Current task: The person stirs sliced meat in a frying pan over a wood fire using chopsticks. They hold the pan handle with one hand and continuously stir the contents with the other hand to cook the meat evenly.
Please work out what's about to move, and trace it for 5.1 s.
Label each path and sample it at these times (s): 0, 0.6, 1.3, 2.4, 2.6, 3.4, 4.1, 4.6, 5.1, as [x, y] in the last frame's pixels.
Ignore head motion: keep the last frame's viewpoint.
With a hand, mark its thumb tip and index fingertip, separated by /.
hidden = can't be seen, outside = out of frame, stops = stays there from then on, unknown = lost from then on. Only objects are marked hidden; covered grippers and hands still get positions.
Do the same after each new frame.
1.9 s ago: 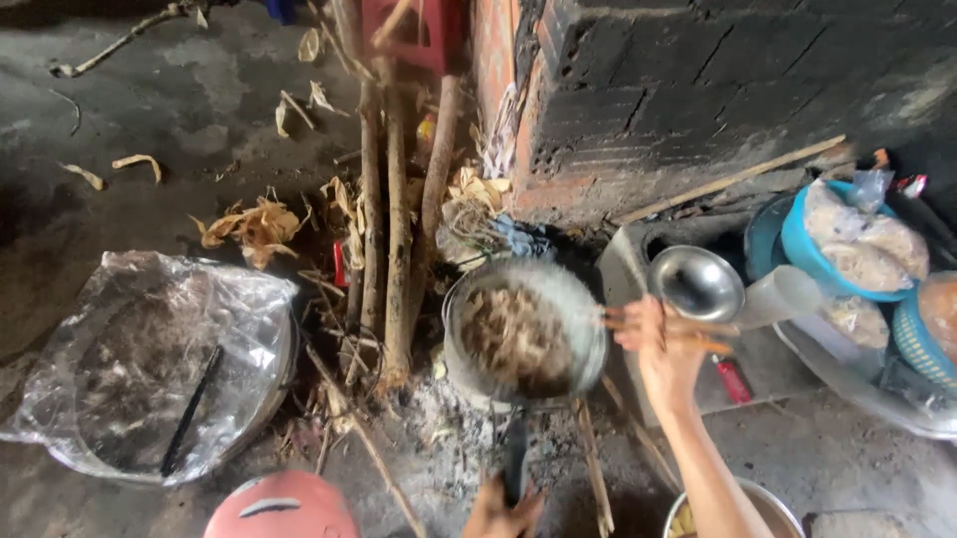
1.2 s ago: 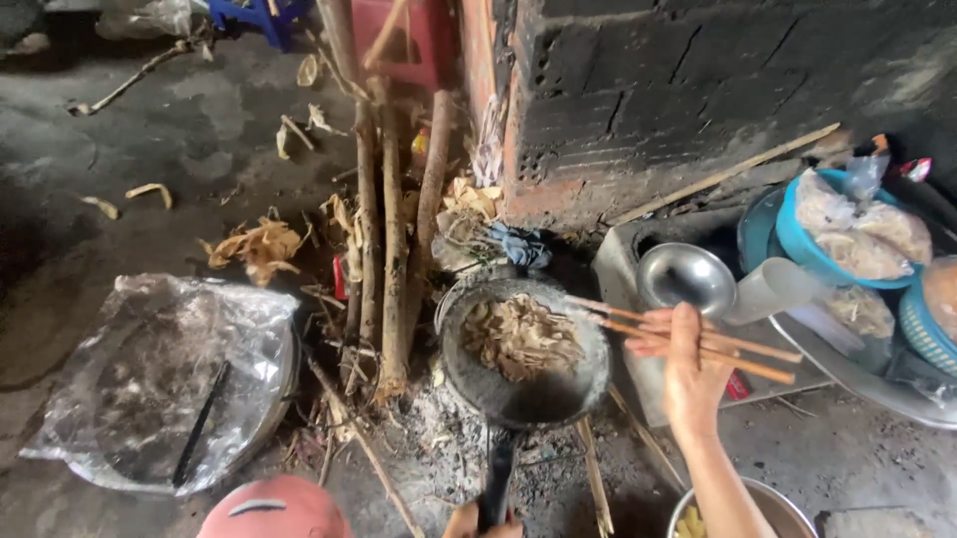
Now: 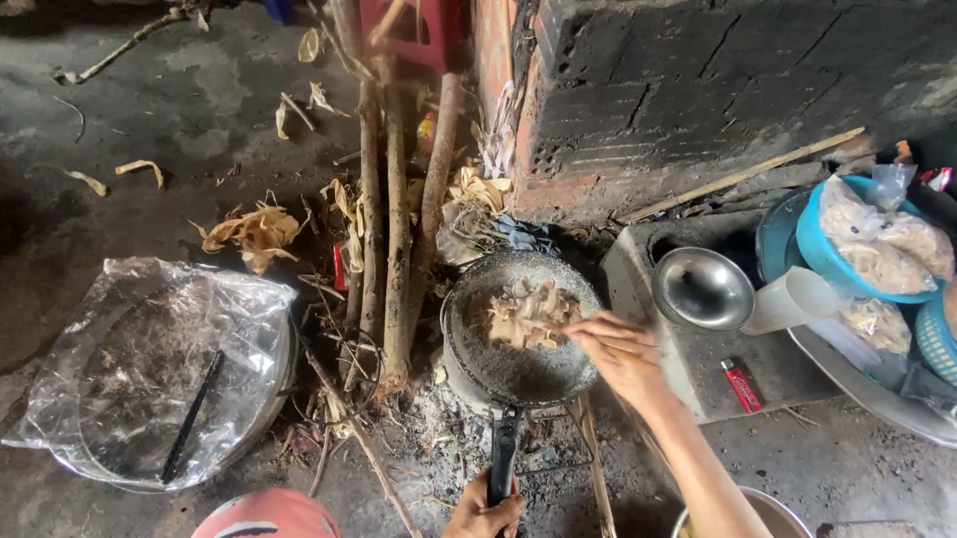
pair of long wooden chopsticks: [591, 332] [595, 339] [611, 331] [622, 318] [571, 321] [549, 322] [584, 345] [610, 333] [631, 335]
right hand: [578, 336]/[569, 328] [586, 337]/[568, 327] [601, 329]/[593, 320] [617, 313]/[608, 303] [568, 323]/[554, 320] [535, 321]/[532, 313] [567, 338]/[559, 332] [598, 327]/[596, 330] [613, 325]/[606, 321]

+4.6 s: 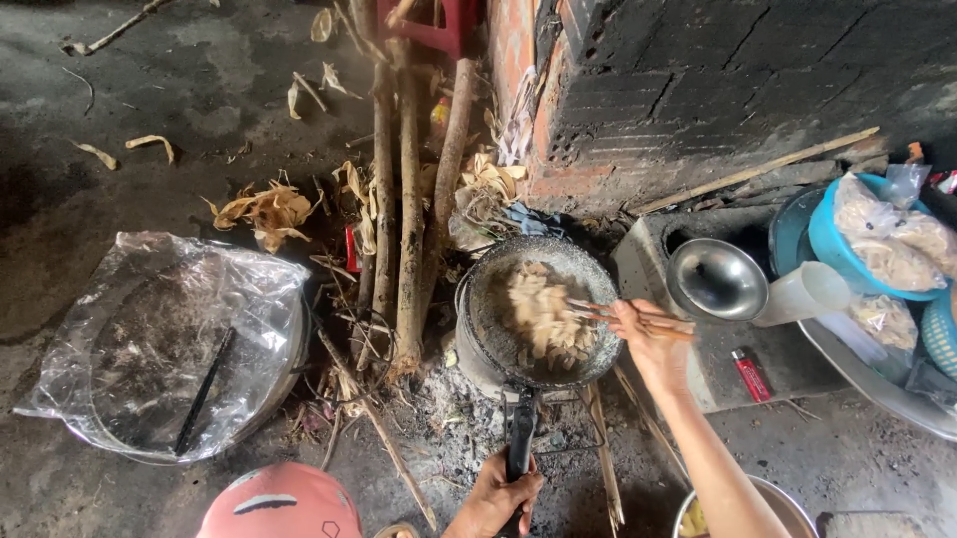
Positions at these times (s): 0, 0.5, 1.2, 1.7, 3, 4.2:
pair of long wooden chopsticks: [628, 318] [649, 320] [609, 319] [680, 315] [765, 331] [657, 334]
left hand: [543, 476]/[533, 483] [546, 477]/[536, 480] [549, 475]/[537, 476] [545, 479]/[535, 482] [537, 484]/[530, 483] [547, 509]/[533, 480]
right hand: [616, 311]/[614, 315] [631, 310]/[624, 307] [600, 310]/[588, 305] [674, 301]/[665, 294] [767, 314]/[755, 301] [638, 318]/[631, 311]

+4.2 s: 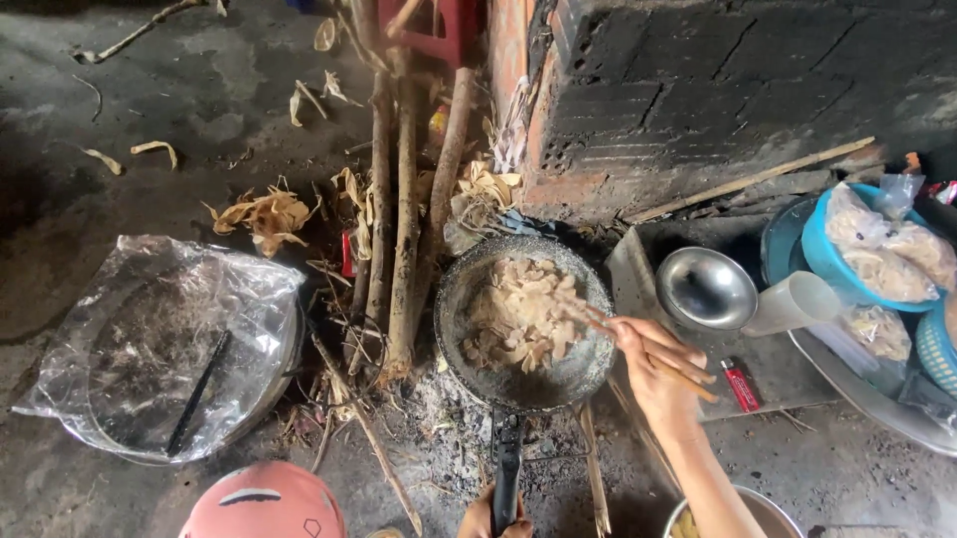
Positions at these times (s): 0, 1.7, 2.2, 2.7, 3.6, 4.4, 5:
pair of long wooden chopsticks: [636, 345] [576, 356] [566, 348] [627, 353] [587, 372] [699, 344] [747, 348]
right hand: [616, 329]/[611, 322] [557, 352]/[541, 327] [562, 339]/[544, 332] [597, 347]/[580, 342] [577, 365]/[560, 357] [705, 326]/[685, 317] [747, 330]/[728, 325]

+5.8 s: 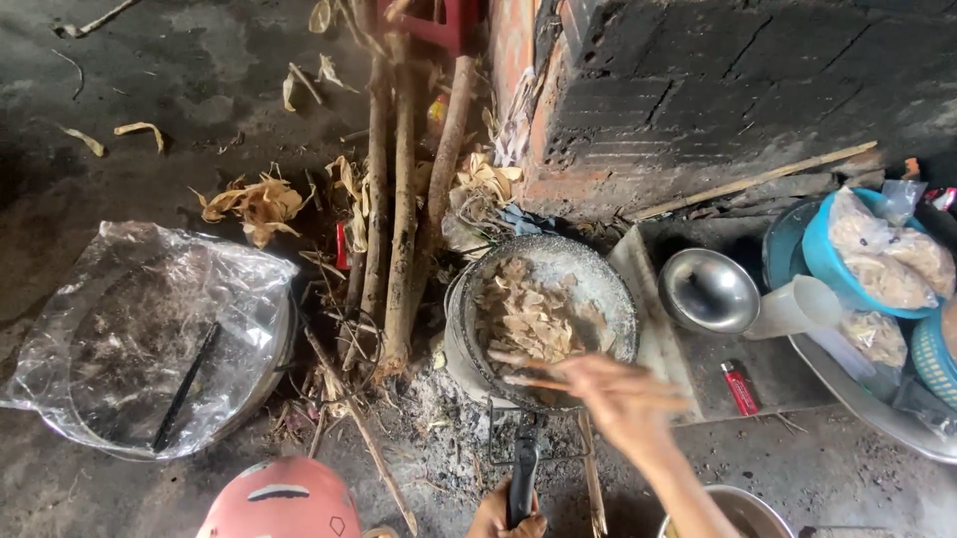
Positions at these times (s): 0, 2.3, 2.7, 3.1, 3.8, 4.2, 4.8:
dark speckled frying pan: [546, 323] [525, 328] stops
pair of long wooden chopsticks: [591, 383] [616, 345] [620, 343] [624, 343] [598, 302] [573, 301] [592, 318]
right hand: [576, 361]/[567, 358] [603, 339]/[593, 330] [625, 329]/[657, 318] [608, 334]/[598, 328] [587, 287]/[574, 290] [574, 280]/[561, 287] [579, 305]/[565, 308]

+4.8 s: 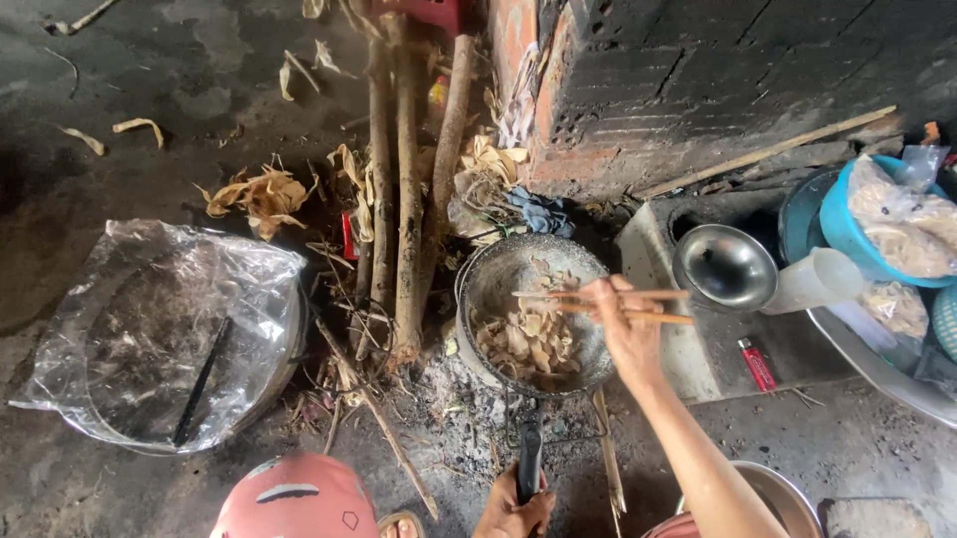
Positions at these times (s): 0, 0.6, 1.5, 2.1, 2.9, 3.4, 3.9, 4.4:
pair of long wooden chopsticks: [606, 302] [666, 308] [648, 319] [667, 308] [622, 321] [647, 320] [626, 298] [639, 300]
right hand: [592, 289]/[577, 293] [639, 290]/[628, 280] [621, 312]/[608, 310] [648, 293]/[636, 288] [605, 312]/[587, 310] [621, 313]/[615, 309] [616, 287]/[606, 283] [627, 286]/[618, 286]

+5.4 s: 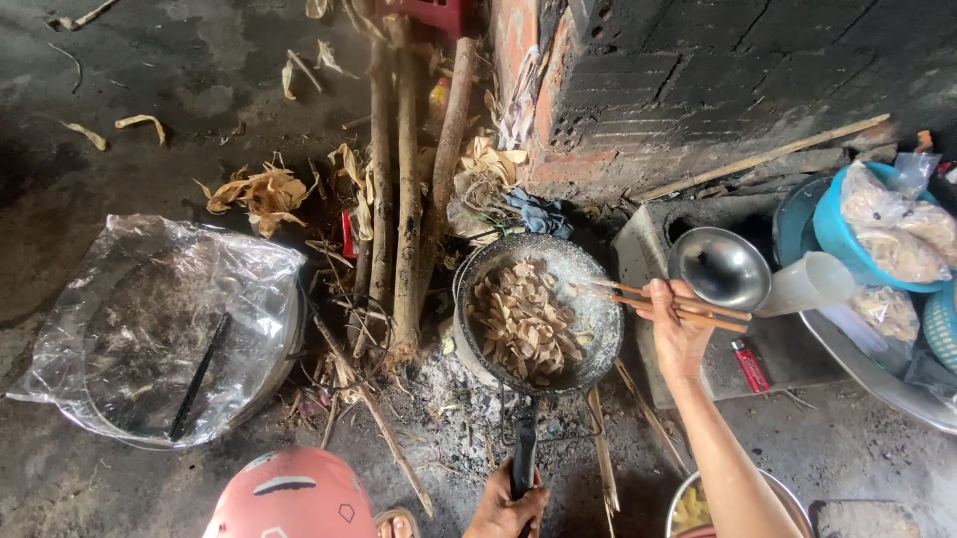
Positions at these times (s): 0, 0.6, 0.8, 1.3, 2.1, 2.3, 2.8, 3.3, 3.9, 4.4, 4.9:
dark speckled frying pan: [541, 314] [549, 315] [549, 338] [547, 316] [541, 297] [535, 303] stops
pair of long wooden chopsticks: [665, 303] [756, 326] [774, 334] [878, 345] [675, 299] [626, 304] [631, 304] [658, 300] [623, 287] [584, 304] [566, 281]
left hand: [550, 490]/[540, 486] [546, 485]/[546, 483] [544, 512]/[538, 501] [542, 490]/[536, 484] [540, 478]/[533, 481] [544, 477]/[535, 475] [547, 476]/[538, 475] stops
right hand: [652, 288]/[651, 284] [760, 302]/[740, 306] [787, 306]/[760, 308] [930, 332]/[880, 329] [652, 282]/[643, 285] [614, 295]/[609, 290] [605, 294]/[595, 294] [655, 286]/[646, 277] [595, 284]/[594, 284] [568, 293]/[559, 294] [552, 270]/[544, 275]

